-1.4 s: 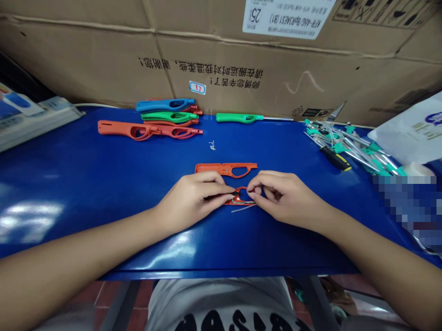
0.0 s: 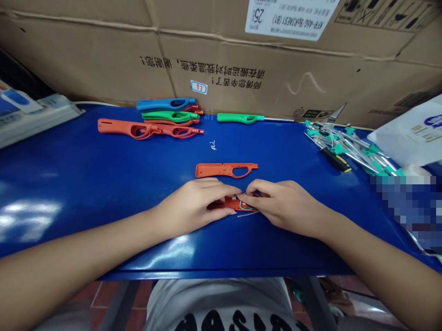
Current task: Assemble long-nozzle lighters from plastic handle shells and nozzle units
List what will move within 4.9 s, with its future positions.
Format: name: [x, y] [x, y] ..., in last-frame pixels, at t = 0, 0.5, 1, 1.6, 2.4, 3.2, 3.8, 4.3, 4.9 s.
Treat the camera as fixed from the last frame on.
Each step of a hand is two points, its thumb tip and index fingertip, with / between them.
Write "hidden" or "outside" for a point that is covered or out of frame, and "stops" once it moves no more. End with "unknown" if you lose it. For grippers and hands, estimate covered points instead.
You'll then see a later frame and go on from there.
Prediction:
left hand: [233, 211]/[242, 194] [232, 211]/[238, 199] [228, 206]/[233, 203] [229, 213]/[241, 208] [230, 212]/[242, 210] [229, 210]/[244, 208] [229, 212]/[239, 206] [225, 206]/[238, 205] [224, 203]/[237, 200]
right hand: [256, 201]/[238, 201] [254, 204]/[240, 199] [264, 212]/[258, 217] [264, 212]/[256, 217] [259, 209]/[253, 211] [260, 207]/[253, 211] [338, 146]/[342, 142] [339, 139]/[344, 138] [270, 164]/[269, 165]

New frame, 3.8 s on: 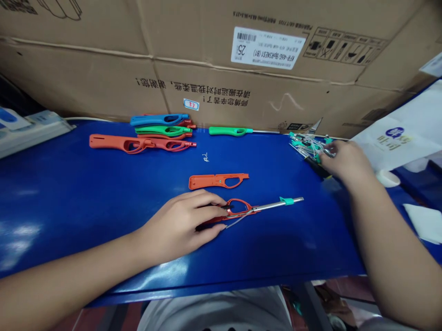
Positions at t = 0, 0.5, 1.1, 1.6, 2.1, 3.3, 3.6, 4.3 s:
orange lighter shell with metal nozzle: [236, 210] [234, 208] [233, 206] [233, 207] [229, 209] [229, 214] stops
teal plastic trigger: hidden hidden [259, 177] [256, 178] [241, 201] [235, 212] stops
left hand: [222, 222]/[232, 217] [219, 217]/[231, 215] [217, 214]/[230, 211] [217, 215]/[228, 210] [219, 215]/[226, 207] [223, 221]/[230, 210] [223, 221]/[229, 211] [224, 221]/[235, 207]
right hand: [319, 155]/[322, 152] [319, 149]/[323, 149] [260, 174]/[259, 174] [257, 184]/[261, 175] [251, 206]/[253, 207] [246, 216]/[246, 219] stops

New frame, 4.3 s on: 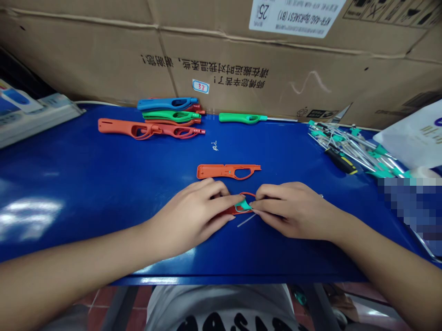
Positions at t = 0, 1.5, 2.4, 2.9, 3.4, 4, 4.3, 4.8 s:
orange lighter shell with metal nozzle: [239, 207] [241, 204] [242, 204] [243, 204] [245, 203] [251, 203] stops
left hand: [233, 214]/[245, 200] [234, 214]/[245, 214] [233, 211]/[248, 212] [232, 211]/[247, 213] [231, 210]/[243, 211] [231, 220]/[247, 211] [227, 215]/[243, 211] [226, 211]/[238, 208]
right hand: [258, 210]/[252, 211] [256, 208]/[251, 210] [255, 208]/[249, 210] [265, 205]/[255, 207] [271, 211]/[261, 215] [296, 149]/[300, 154] [338, 143]/[331, 141] [330, 143]/[330, 149]

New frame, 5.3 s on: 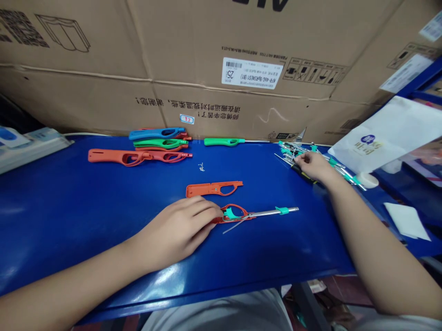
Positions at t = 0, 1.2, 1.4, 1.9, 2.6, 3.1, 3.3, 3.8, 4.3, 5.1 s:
orange lighter shell with metal nozzle: [233, 216] [232, 216] [232, 215] [232, 216] [225, 216] [221, 217] [222, 217] stops
clear lighter gas tank: hidden hidden hidden [301, 154] [246, 178] [208, 203] [207, 195] [209, 208] stops
left hand: [214, 224]/[225, 222] [214, 222]/[225, 219] [213, 223]/[224, 220] [213, 223]/[225, 220] [221, 221]/[228, 192] [216, 211]/[223, 209] [211, 200]/[213, 209] [218, 210]/[222, 211] stops
right hand: [295, 161]/[296, 163] [293, 161]/[294, 162] [294, 157]/[295, 157] [295, 157]/[296, 155] [255, 174]/[252, 172] [228, 209]/[229, 214] [238, 233]/[237, 232] [235, 218]/[236, 221] [229, 206]/[234, 210] [228, 210]/[234, 217]

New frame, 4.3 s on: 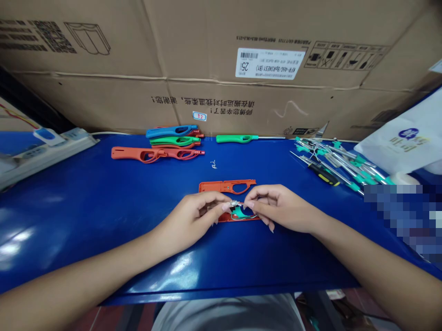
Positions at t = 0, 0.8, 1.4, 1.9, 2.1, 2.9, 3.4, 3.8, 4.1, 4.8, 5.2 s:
left hand: [231, 206]/[234, 210] [232, 209]/[238, 208] [232, 210]/[238, 209] [233, 212]/[238, 212] [232, 213]/[238, 214] [233, 214]/[241, 215] [233, 215]/[242, 217] [234, 217]/[243, 218] [234, 213]/[241, 213] [235, 213]/[240, 208] [234, 212]/[239, 205]
right hand: [243, 205]/[247, 209] [241, 209]/[248, 216] [241, 214]/[248, 217] [240, 214]/[248, 219] [240, 214]/[247, 218] [241, 213]/[245, 221] [242, 214]/[244, 222] [242, 216]/[245, 223] [240, 214]/[244, 218] [239, 212]/[243, 215] [238, 207]/[246, 216]

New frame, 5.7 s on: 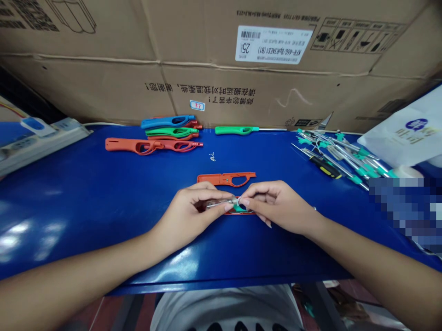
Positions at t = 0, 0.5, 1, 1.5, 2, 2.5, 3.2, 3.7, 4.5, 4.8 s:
orange lighter shell with metal nozzle: [238, 211] [238, 212] [242, 210] [240, 207] [239, 206] [239, 205] [237, 207] [237, 207] [244, 204] [244, 204]
teal plastic trigger: [238, 208] [238, 208] [243, 207] [243, 203] stops
left hand: [232, 205]/[236, 198] [234, 207]/[239, 199] [233, 207]/[237, 199] [226, 211]/[232, 207] [223, 209]/[227, 208] [229, 212]/[233, 209] [226, 212]/[232, 210] [227, 212]/[233, 210] [223, 214]/[245, 211] [222, 215]/[244, 210]
right hand: [238, 203]/[239, 206] [237, 206]/[242, 206] [241, 188]/[243, 201] [244, 186]/[244, 197] [247, 196]/[245, 193] [239, 204]/[240, 197] [238, 203]/[240, 200] [239, 202]/[242, 200] [262, 206]/[263, 208] [264, 204]/[262, 209]

